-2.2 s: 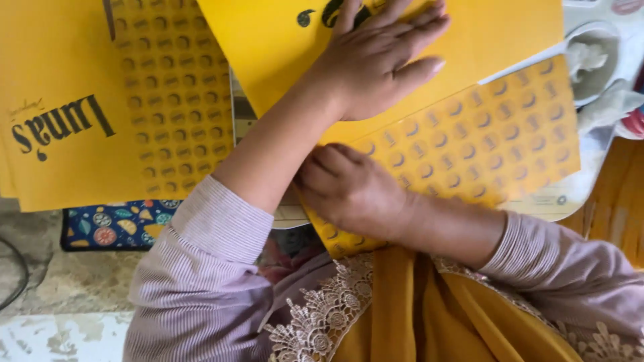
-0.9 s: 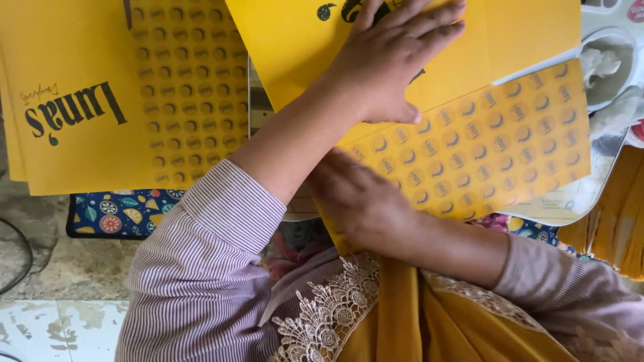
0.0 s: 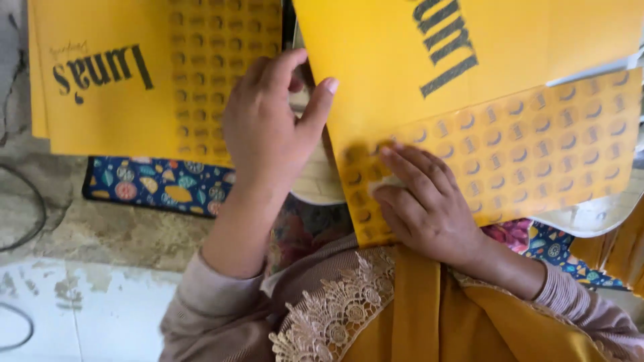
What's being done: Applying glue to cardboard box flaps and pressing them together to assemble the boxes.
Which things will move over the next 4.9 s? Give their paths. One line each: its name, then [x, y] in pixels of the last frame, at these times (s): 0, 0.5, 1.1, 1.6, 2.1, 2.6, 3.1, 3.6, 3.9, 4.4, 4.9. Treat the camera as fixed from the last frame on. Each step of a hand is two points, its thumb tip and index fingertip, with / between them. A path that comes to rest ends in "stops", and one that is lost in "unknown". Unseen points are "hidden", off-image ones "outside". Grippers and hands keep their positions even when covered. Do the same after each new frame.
yellow Luna's cardboard box blank: [478, 60] [489, 64] [493, 66] [489, 66] [491, 66] [488, 63] [488, 64] [488, 58] [492, 59] stops
left hand: [327, 79]/[304, 56] [354, 93]/[333, 45] [352, 109]/[345, 74] [357, 120]/[343, 75] [349, 126]/[337, 86] [351, 122]/[339, 87] [351, 122]/[341, 89] [347, 128]/[332, 70] [356, 144]/[360, 100] [361, 148]/[356, 107] [362, 145]/[351, 113]
right hand: [382, 195]/[381, 184] [366, 201]/[364, 168] [357, 226]/[361, 162] [357, 224]/[359, 159] [357, 222]/[360, 160] [356, 219]/[359, 158] [354, 218]/[357, 157] [362, 207]/[360, 154] [363, 207]/[363, 153] [378, 195]/[368, 160] [538, 106]/[540, 95]

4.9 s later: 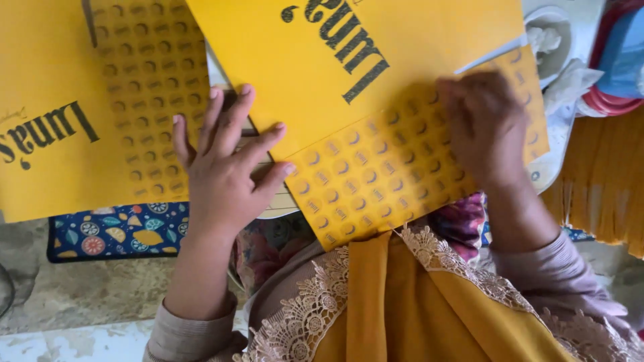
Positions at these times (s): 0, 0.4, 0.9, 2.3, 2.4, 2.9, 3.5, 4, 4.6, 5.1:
yellow Luna's cardboard box blank: [392, 63] [394, 67] [399, 72] [393, 74] [390, 71] [389, 74] [392, 76] [390, 79] stops
left hand: [297, 158]/[281, 130] [309, 181]/[280, 124] [312, 196]/[290, 108] [314, 186]/[296, 111] [312, 188]/[294, 108] [310, 190]/[292, 111] [305, 166]/[295, 122] [306, 162]/[296, 121] [310, 167]/[296, 117] [302, 171]/[293, 118]
right hand: [446, 93]/[444, 83] [458, 81]/[473, 75] [460, 99]/[472, 94] [449, 106]/[467, 102] [448, 103]/[467, 96] [448, 103]/[473, 99] [443, 104]/[468, 92] [443, 101]/[467, 94] [443, 98]/[465, 93] [445, 100]/[467, 99]

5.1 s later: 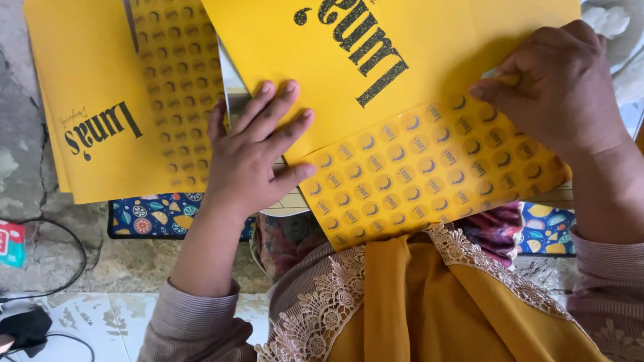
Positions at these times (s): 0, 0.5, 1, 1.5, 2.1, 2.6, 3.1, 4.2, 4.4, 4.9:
yellow Luna's cardboard box blank: [411, 64] [410, 64] [418, 71] [414, 74] [414, 75] [418, 71] [420, 72] [420, 77] [417, 78] [423, 77]
small white tissue wad: hidden hidden hidden hidden hidden [504, 125] [522, 119] [524, 120] [523, 105] [457, 97]
left hand: [320, 164]/[313, 112] [314, 148]/[310, 116] [329, 149]/[406, 107] [321, 135]/[419, 106] [330, 145]/[418, 107] [329, 140]/[417, 104] [333, 137]/[421, 104] [329, 132]/[417, 114] [338, 132]/[419, 115] [335, 146]/[404, 122]
right hand: [482, 85]/[509, 82] [480, 85]/[512, 79] [483, 91]/[509, 83] [480, 88]/[507, 86] [519, 93]/[534, 75] [512, 154]/[492, 132] [499, 142]/[480, 113] [492, 146]/[473, 112] [508, 134]/[526, 107] [472, 133]/[456, 112]

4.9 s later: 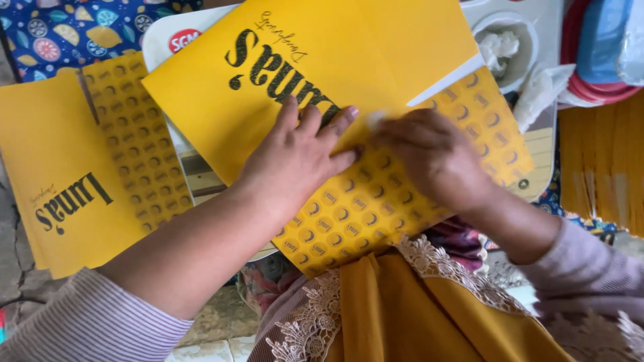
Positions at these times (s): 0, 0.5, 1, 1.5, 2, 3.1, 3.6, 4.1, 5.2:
small white tissue wad: [377, 122] [390, 114] [391, 121] [341, 178] hidden hidden [415, 106] [416, 111] [444, 149]
left hand: [282, 177]/[342, 147] [293, 173]/[349, 147] [285, 173]/[347, 149] [288, 171]/[354, 143] [289, 164]/[357, 143] [300, 169]/[380, 126] [307, 158]/[363, 140] [299, 163]/[355, 123] [297, 159]/[357, 130]
right hand: [397, 151]/[380, 135] [413, 124]/[409, 115] [408, 128]/[410, 126] [368, 214]/[343, 187] [308, 230]/[291, 205] [326, 211]/[302, 189] [436, 134]/[415, 119] [434, 141]/[417, 125] [416, 158]/[405, 128]

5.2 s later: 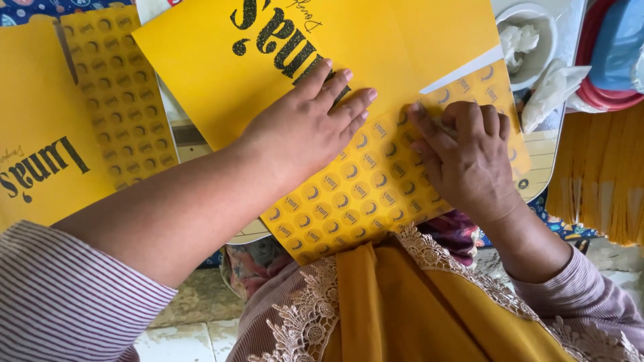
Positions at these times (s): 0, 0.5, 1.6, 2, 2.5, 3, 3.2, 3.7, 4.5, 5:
yellow Luna's cardboard box blank: [357, 88] [355, 89] [349, 87] [351, 90] [348, 91] [339, 85] [338, 85] [344, 86] stops
small white tissue wad: [450, 131] [447, 131] [443, 129] [443, 130] [442, 130] [351, 135] [312, 137] [236, 206] hidden hidden
left hand: [296, 134]/[362, 107] [297, 133]/[360, 107] [303, 130]/[366, 84] [300, 130]/[366, 95] [301, 134]/[363, 98] [275, 136]/[298, 116] [254, 158]/[308, 112] [245, 179]/[321, 110] [248, 149]/[318, 114] [255, 161]/[316, 114]
right hand: [420, 140]/[412, 107] [418, 140]/[412, 106] [417, 138]/[409, 104] [418, 141]/[409, 107] [417, 141]/[405, 111] [374, 160]/[355, 120] [334, 177]/[311, 148] [274, 226]/[241, 202] [273, 227]/[245, 201] [280, 221]/[254, 193]

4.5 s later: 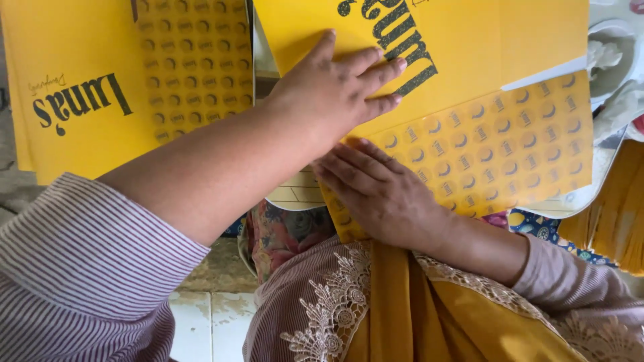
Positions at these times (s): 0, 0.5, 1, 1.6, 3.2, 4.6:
small white tissue wad: hidden hidden [432, 107] [468, 107] hidden hidden
left hand: [317, 115]/[397, 92] [320, 128]/[395, 91] [318, 118]/[396, 91] [316, 123]/[396, 94] unknown
right hand: [339, 195]/[318, 163] [346, 190]/[328, 157] [434, 151]/[435, 112] [456, 165]/[469, 120] [442, 177]/[440, 137] [424, 187]/[447, 128]

